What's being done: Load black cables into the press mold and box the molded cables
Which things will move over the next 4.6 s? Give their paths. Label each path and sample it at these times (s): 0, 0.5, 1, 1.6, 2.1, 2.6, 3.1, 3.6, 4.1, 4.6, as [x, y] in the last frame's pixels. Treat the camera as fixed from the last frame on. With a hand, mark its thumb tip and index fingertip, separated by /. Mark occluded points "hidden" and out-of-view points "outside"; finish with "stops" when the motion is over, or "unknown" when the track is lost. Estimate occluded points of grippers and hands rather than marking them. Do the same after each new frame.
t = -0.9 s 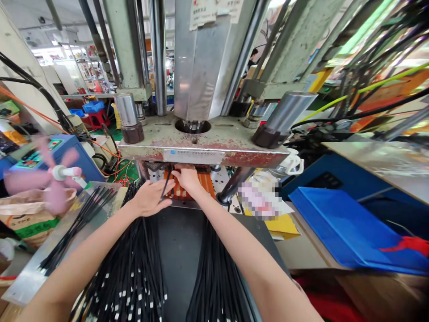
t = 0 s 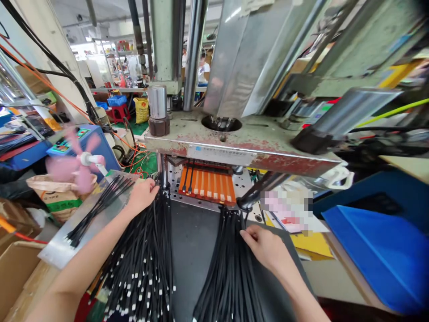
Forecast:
black cable: hidden [203, 233] [211, 219] [200, 182] [199, 183] [199, 179] stops
black cable: [244, 231] [219, 226] [217, 211] [206, 178] [203, 179] [202, 186] [204, 176] stops
black cable: hidden hidden hidden hidden hidden hidden hidden [213, 225] [232, 187] [212, 175]
black cable: hidden hidden hidden hidden hidden hidden [245, 235] [242, 221] [236, 189] [218, 175]
left hand: [157, 187]/[154, 190] [225, 198]/[228, 200] [239, 190]/[227, 192] [198, 188]/[202, 182] [201, 193]/[207, 181] unknown
right hand: [244, 230]/[247, 239] [216, 209]/[214, 216] [211, 210]/[207, 216] [200, 167]/[201, 177] [205, 169]/[203, 168] [208, 179]/[209, 178] [245, 233]/[246, 240] [240, 212]/[232, 214] [212, 200]/[212, 204] [213, 170]/[212, 173]

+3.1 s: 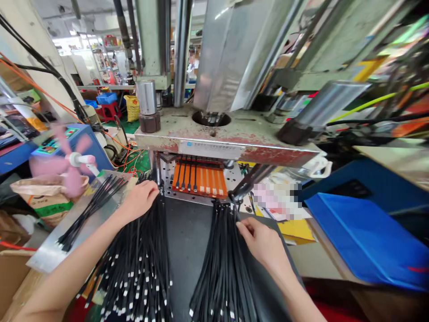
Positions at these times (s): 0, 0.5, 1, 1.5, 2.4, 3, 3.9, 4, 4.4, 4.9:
black cable: hidden [206, 219] [225, 182] [206, 171] stops
black cable: [239, 228] [234, 213] [228, 183] [211, 171] stops
black cable: hidden hidden hidden hidden hidden hidden [229, 203] [230, 196] [236, 182] [219, 174]
black cable: hidden hidden hidden hidden hidden [240, 220] [233, 204] [234, 197] [239, 183] [224, 178]
left hand: [156, 192]/[154, 196] [244, 185]/[238, 191] [257, 158]/[247, 165] [200, 202]/[212, 191] [192, 178]/[193, 171] [153, 192]/[151, 193] [259, 168]/[250, 176] [271, 159]/[257, 167] [273, 155]/[261, 156] [215, 202]/[227, 195]
right hand: [239, 226]/[240, 233] [233, 206]/[226, 208] [207, 195]/[207, 199] [207, 166]/[207, 170] [231, 198]/[233, 201] [239, 219]/[237, 218] [212, 214]/[208, 217] [214, 212]/[211, 215] [218, 200]/[212, 202] [222, 166]/[215, 165]

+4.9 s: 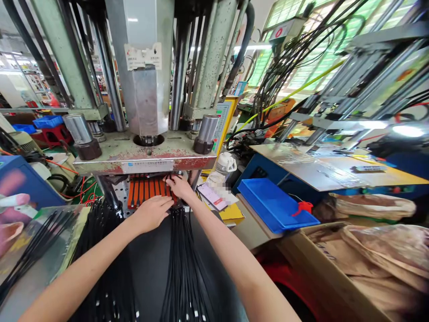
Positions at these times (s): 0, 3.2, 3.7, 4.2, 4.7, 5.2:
black cable: hidden hidden [77, 228] [79, 227] [91, 224] [144, 232]
black cable: hidden hidden [194, 229] [193, 232] [212, 234] [158, 216]
left hand: [167, 215]/[175, 205] [4, 284]/[4, 274] [78, 212]/[80, 212] [72, 212]/[76, 205] [80, 208]/[70, 221] [133, 201]/[136, 206]
right hand: [168, 180]/[163, 181] [237, 243]/[236, 246] [186, 222]/[192, 225] [182, 229]/[190, 237] [187, 218]/[190, 232] [146, 223]/[138, 227]

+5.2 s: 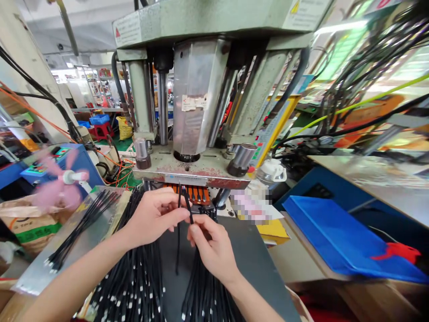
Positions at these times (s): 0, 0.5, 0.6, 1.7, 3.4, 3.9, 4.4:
black cable: [179, 228] [168, 230] [158, 233] [156, 245] stops
black cable: [190, 217] [171, 228] [160, 230] [158, 243] stops
left hand: [188, 212]/[188, 215] [159, 197]/[153, 204] [144, 200]/[141, 206] [121, 202]/[120, 204] unknown
right hand: [190, 225]/[185, 227] [173, 254]/[179, 264] [180, 265]/[181, 269] [232, 220]/[230, 219] unknown

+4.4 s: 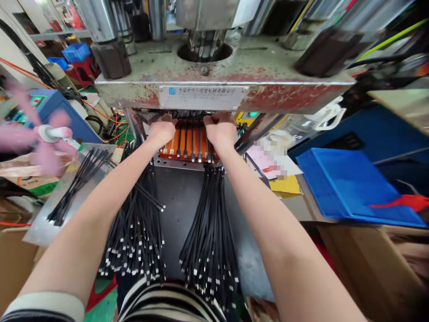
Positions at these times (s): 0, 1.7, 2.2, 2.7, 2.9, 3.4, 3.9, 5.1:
bunch of molded black cables: hidden [65, 173] [85, 173] [67, 189] stops
black cable: [147, 196] [147, 196] [139, 186] [166, 102] [163, 148] [166, 140] [166, 148] [160, 136]
black cable: [149, 194] [149, 194] [141, 184] [162, 127] [167, 139] [172, 138] [173, 148] [168, 136]
left hand: [177, 118]/[172, 119] [87, 174]/[91, 166] [94, 183]/[79, 174] [149, 154]/[153, 152] [163, 155]/[168, 154] [172, 153]/[174, 137] [173, 127]/[173, 123] [244, 160]/[226, 179]

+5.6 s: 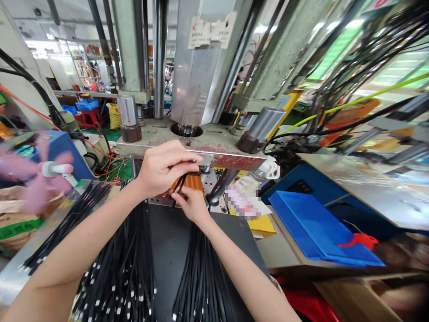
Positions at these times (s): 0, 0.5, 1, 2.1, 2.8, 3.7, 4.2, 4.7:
black cable: [179, 184] [177, 177] [170, 188] [179, 182] stops
black cable: hidden [183, 178] [174, 187] [184, 181] stops
black cable: hidden hidden hidden hidden [184, 243] [183, 179] [187, 181] [188, 188]
black cable: hidden hidden hidden [208, 226] [211, 233] [188, 180] [192, 185] [194, 188]
left hand: [198, 165]/[195, 161] [170, 206]/[178, 194] [180, 168]/[180, 165] [152, 197]/[147, 200] [211, 206]/[211, 206] [183, 197]/[189, 190] [187, 192]/[192, 183] unknown
right hand: [173, 193]/[173, 197] [176, 179]/[172, 177] [176, 181]/[178, 182] [205, 221]/[210, 220] [213, 212]/[214, 217] [183, 177]/[185, 180] [190, 175]/[188, 176] [192, 182]/[194, 181]

